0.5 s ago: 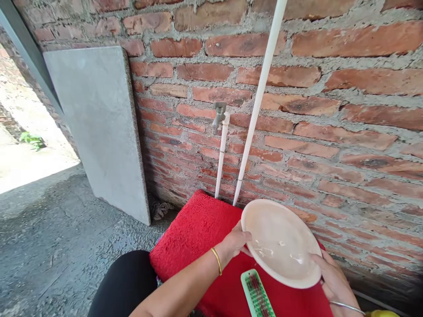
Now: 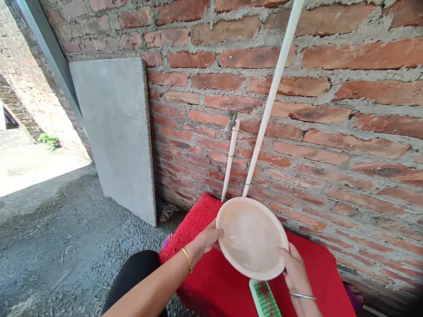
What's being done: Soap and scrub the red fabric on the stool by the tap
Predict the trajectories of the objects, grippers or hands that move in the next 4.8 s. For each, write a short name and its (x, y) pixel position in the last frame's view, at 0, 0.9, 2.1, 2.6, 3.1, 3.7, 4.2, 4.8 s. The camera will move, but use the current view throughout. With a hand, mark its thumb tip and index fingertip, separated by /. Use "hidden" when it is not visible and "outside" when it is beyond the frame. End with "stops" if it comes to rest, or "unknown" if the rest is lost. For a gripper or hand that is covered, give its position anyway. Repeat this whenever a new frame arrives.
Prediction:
pale pink plastic basin: (252, 238) (221, 221) stops
green scrub brush: (265, 299) (265, 299) (265, 299) (265, 299) (265, 299) (307, 315) (315, 308) (313, 301)
left hand: (227, 235)/(229, 223) (200, 217)/(203, 210) (194, 221)/(192, 228) unknown
right hand: (276, 246)/(279, 241) (246, 227)/(247, 228) (354, 306)/outside unknown

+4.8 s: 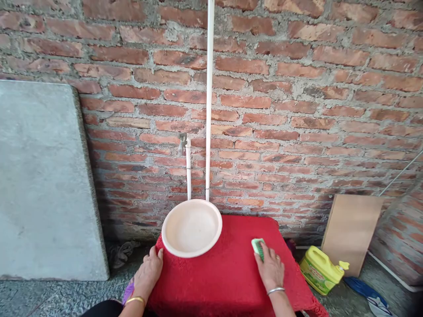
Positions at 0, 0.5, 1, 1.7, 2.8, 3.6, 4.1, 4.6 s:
green scrub brush: (260, 251) (234, 251) (226, 263) (225, 262) (241, 255) (225, 286) (255, 274) (278, 268)
right hand: (256, 253)/(258, 244) (236, 258)/(235, 246) (228, 266)/(227, 253) (226, 263)/(229, 254) (244, 258)/(246, 251) (231, 291)/(227, 273) (256, 282)/(257, 268) (273, 269)/(279, 260)

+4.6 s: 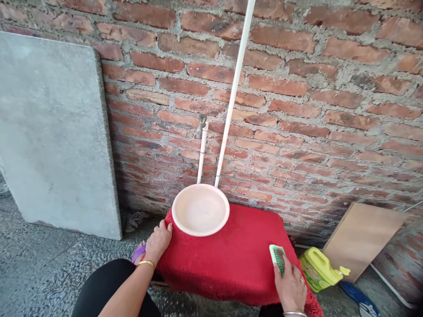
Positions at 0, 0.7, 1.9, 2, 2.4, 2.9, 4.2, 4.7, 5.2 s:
green scrub brush: (279, 261) (271, 251) (259, 218) (258, 216) (239, 215) (246, 222) (228, 232) (264, 247) (308, 266)
right hand: (275, 261)/(281, 254) (267, 254)/(271, 246) (256, 223)/(257, 216) (254, 220)/(256, 214) (242, 222)/(240, 213) (249, 231)/(248, 222) (234, 243)/(229, 230) unknown

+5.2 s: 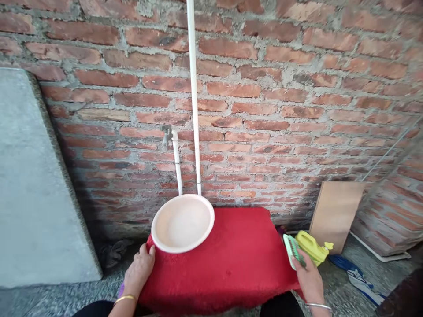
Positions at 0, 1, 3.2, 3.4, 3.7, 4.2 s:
green scrub brush: (293, 252) (239, 274) (273, 245) (284, 251) (215, 257) (275, 235)
right hand: (294, 255)/(295, 251) (242, 289)/(239, 275) (272, 250)/(266, 242) (278, 257)/(269, 248) (223, 263)/(216, 255) (274, 237)/(276, 232)

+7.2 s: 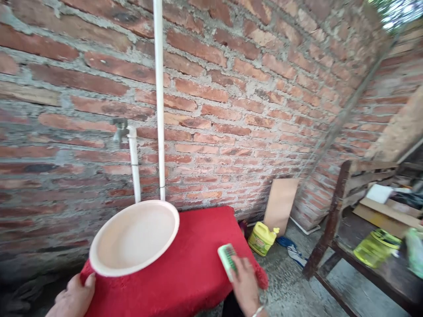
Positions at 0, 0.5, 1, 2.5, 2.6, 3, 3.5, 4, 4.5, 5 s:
green scrub brush: (229, 261) (199, 270) (161, 283) (194, 241) (205, 238) (187, 243) (215, 239) (194, 240) (213, 224) (201, 228)

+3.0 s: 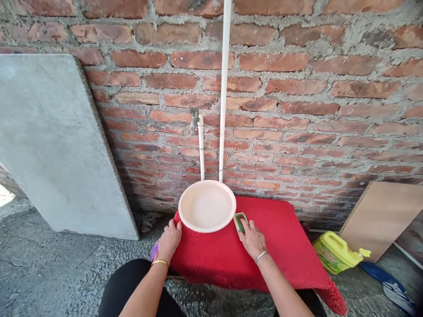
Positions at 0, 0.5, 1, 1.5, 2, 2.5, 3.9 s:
green scrub brush: (241, 225) (270, 232) (248, 224) (267, 215) (255, 216) (266, 205) (268, 238)
right hand: (243, 230)/(241, 219) (269, 237)/(273, 228) (249, 231)/(251, 220) (267, 221)/(271, 214) (255, 221)/(257, 214) (266, 208)/(269, 203) (270, 244)/(268, 236)

